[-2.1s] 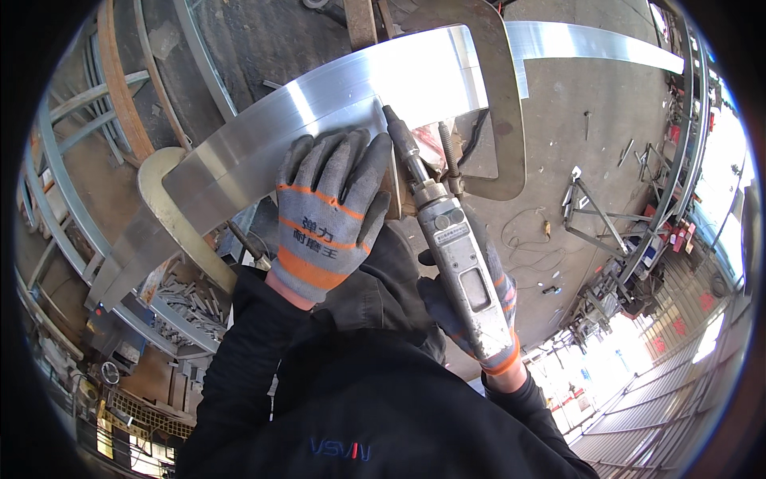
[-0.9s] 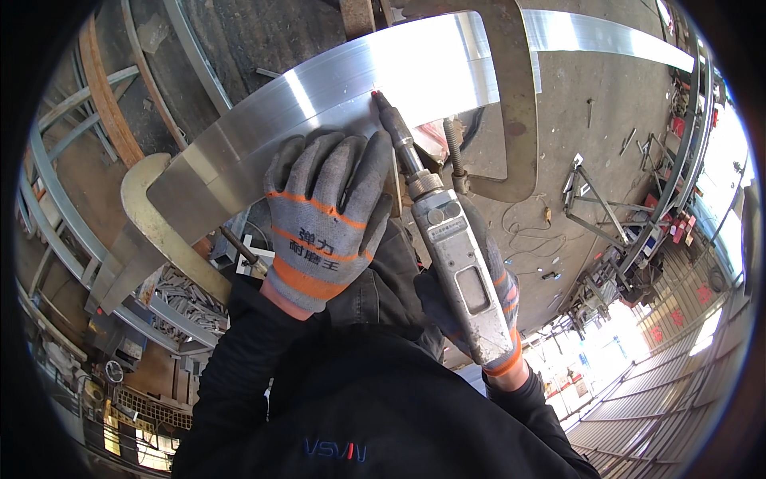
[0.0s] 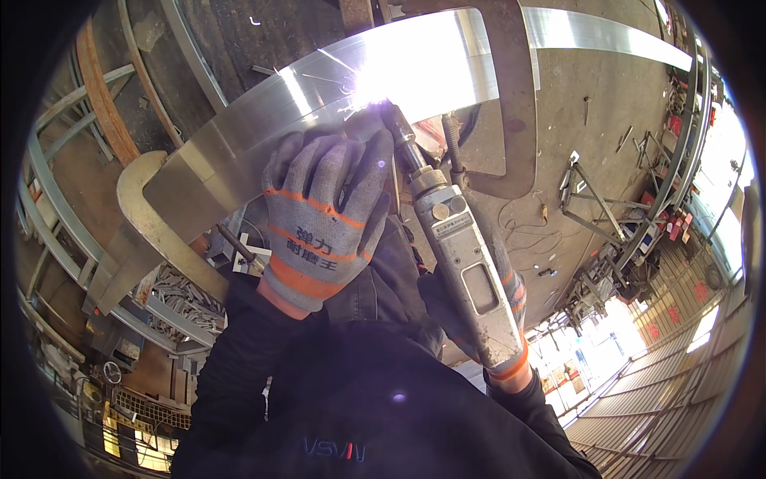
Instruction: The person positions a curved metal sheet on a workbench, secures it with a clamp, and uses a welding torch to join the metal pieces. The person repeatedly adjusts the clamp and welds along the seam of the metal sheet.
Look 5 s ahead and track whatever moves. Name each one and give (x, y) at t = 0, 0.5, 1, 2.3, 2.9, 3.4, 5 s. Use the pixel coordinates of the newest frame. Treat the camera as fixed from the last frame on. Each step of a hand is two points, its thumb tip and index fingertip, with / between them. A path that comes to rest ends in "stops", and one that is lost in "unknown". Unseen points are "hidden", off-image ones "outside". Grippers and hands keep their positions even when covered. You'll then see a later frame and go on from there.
silver handheld welding torch: (455, 234) (456, 237) (458, 240) (462, 247) (463, 253) (465, 258) (464, 339)
brass-colored metal C-clamp: (159, 236) (159, 236) (159, 236) (186, 257) (188, 258) (188, 259) (284, 360)
left hand: (375, 197)/(384, 137) (356, 200)/(354, 174) (358, 196)/(352, 183) (157, 164)/(130, 135) (154, 164)/(133, 136) (146, 161)/(128, 131) (427, 285)/(443, 253)
right hand: (431, 296)/(454, 228) (434, 297)/(460, 229) (438, 301)/(465, 234) (444, 313)/(472, 247) (444, 315)/(475, 243) (443, 314)/(471, 259) (468, 360)/(480, 328)

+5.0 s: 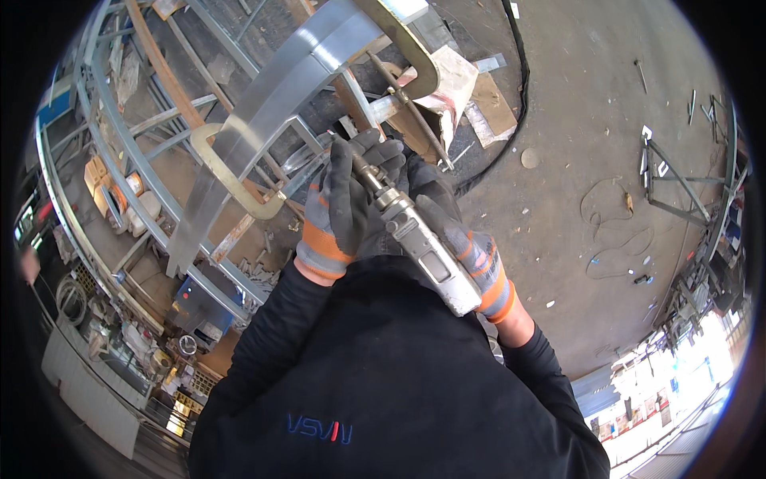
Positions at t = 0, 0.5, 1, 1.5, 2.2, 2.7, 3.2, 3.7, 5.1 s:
silver handheld welding torch: (409, 230) (425, 111) (399, 86) (407, 83) (392, 74) (397, 72) (392, 75) (392, 82) (406, 98)
left hand: (337, 152)/(372, 142) (221, 133)/(192, 126) (222, 133)/(200, 124) stops
right hand: (428, 266)/(422, 214) (420, 174)/(416, 128) (401, 157)/(400, 123) (406, 157)/(409, 124) (402, 149)/(398, 112) (405, 137)/(408, 122) (397, 137)/(403, 126) (396, 145)/(402, 134) (410, 172)/(407, 140)

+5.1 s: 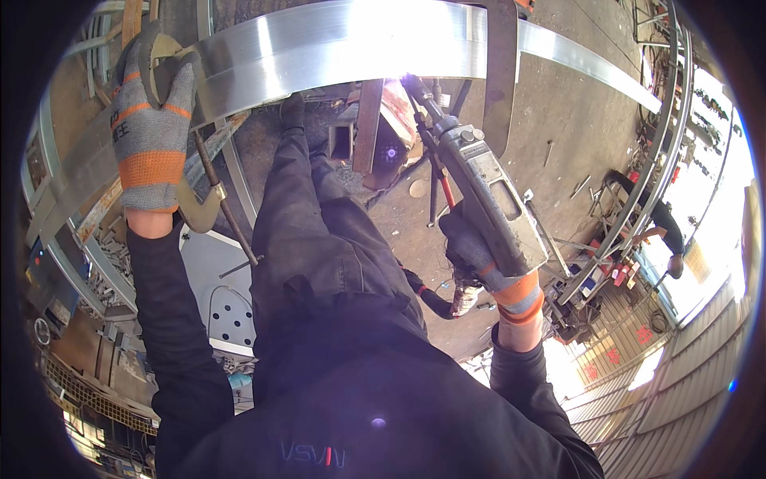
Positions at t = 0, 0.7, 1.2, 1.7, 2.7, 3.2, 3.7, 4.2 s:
silver handheld welding torch: (473, 168) (470, 175) (459, 190) (456, 183) (439, 180) (430, 179) (463, 170) (463, 171)
right hand: (445, 242)/(451, 208) (449, 237)/(450, 225) (438, 246)/(439, 218) (428, 232)/(440, 195) (419, 228)/(436, 194) (419, 234)/(443, 186) (432, 221)/(444, 185) (435, 224)/(445, 187)

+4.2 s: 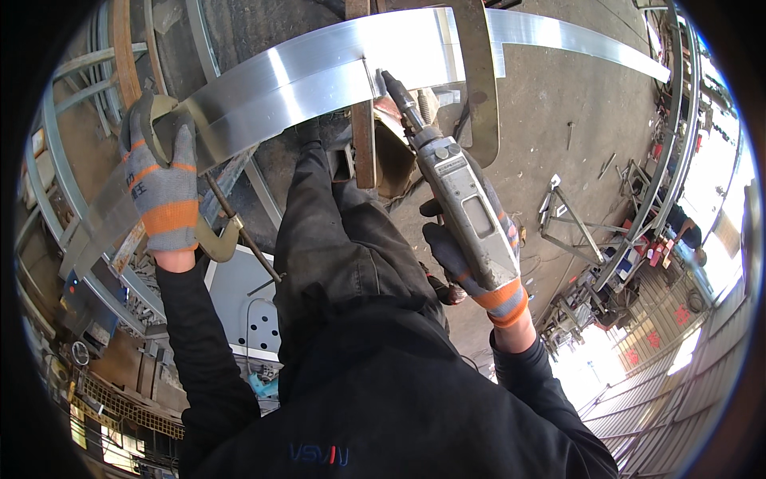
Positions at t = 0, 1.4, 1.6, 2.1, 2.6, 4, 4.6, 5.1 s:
silver handheld welding torch: (454, 180) (514, 233) (547, 248) (502, 291) (503, 284) (420, 152) (409, 149) (409, 149)
brass-colored metal C-clamp: (188, 206) (186, 204) (189, 201) (179, 191) (185, 190) hidden (157, 208) (168, 207)
left hand: (179, 122)/(155, 95) (182, 125)/(151, 100) (179, 121)/(150, 98) (178, 111)/(144, 92) (180, 104)/(149, 82) (169, 119)/(142, 104) (141, 137)/(127, 113) (276, 134)/(258, 52)
right hand: (432, 235)/(437, 199) (467, 267)/(492, 231) (492, 267)/(511, 249) (457, 297)/(498, 280) (461, 289)/(499, 282) (403, 161)/(416, 153) (430, 196)/(436, 190) (440, 204)/(425, 179)

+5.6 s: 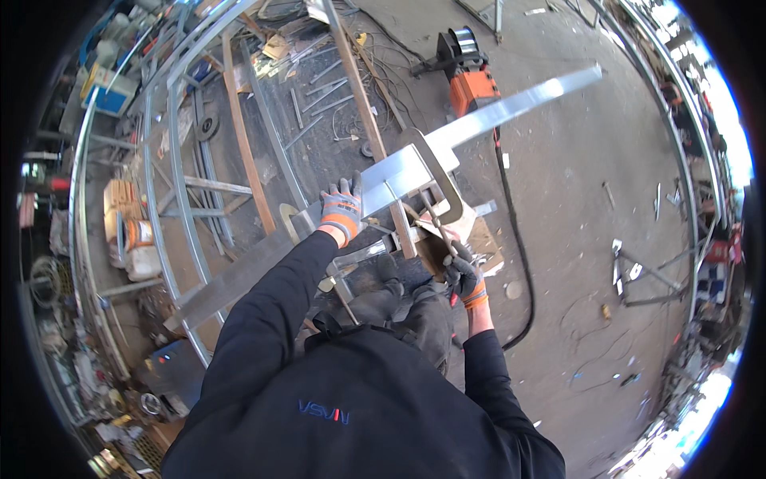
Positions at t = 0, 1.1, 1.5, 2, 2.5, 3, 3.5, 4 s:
left hand: (365, 224)/(355, 172) (416, 194)/(423, 176) (426, 189)/(434, 174) (432, 187)/(433, 176) (421, 188)/(428, 183) (423, 185)/(428, 174) (410, 189)/(420, 179) (413, 191)/(424, 181)
right hand: (458, 260)/(450, 241) (461, 275)/(469, 259) (464, 269)/(475, 262) (478, 252)/(455, 263) (447, 267)/(448, 262) (463, 261)/(450, 260) (462, 271)/(459, 258) (458, 216)/(448, 204)

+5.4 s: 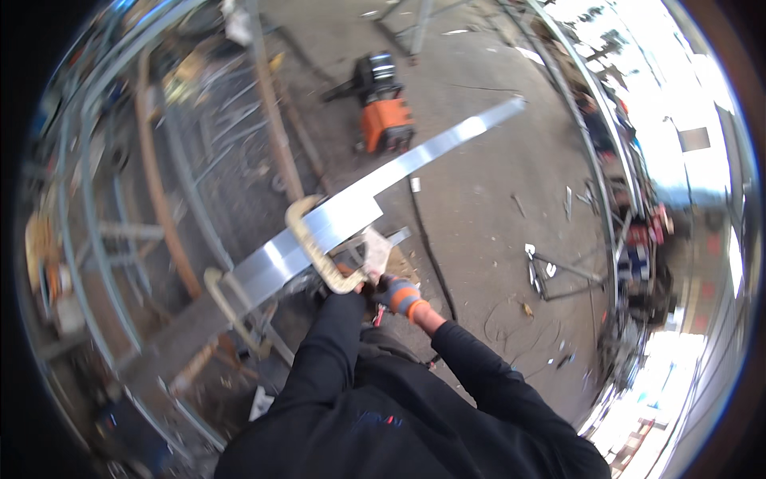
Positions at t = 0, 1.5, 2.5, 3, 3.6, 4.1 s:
large dark metal C-clamp: (314, 249) (430, 295) (526, 192) stops
left hand: (356, 251)/(365, 256) (378, 303)/(389, 303) (242, 359)/(246, 353) (260, 336)/(262, 326) (249, 339)/(250, 332) (254, 336)/(251, 329)
right hand: (371, 298)/(379, 289) (467, 331)/(464, 332) (312, 370)/(296, 364) (288, 374)/(281, 367) (291, 365)/(284, 352) (304, 362)/(292, 368)

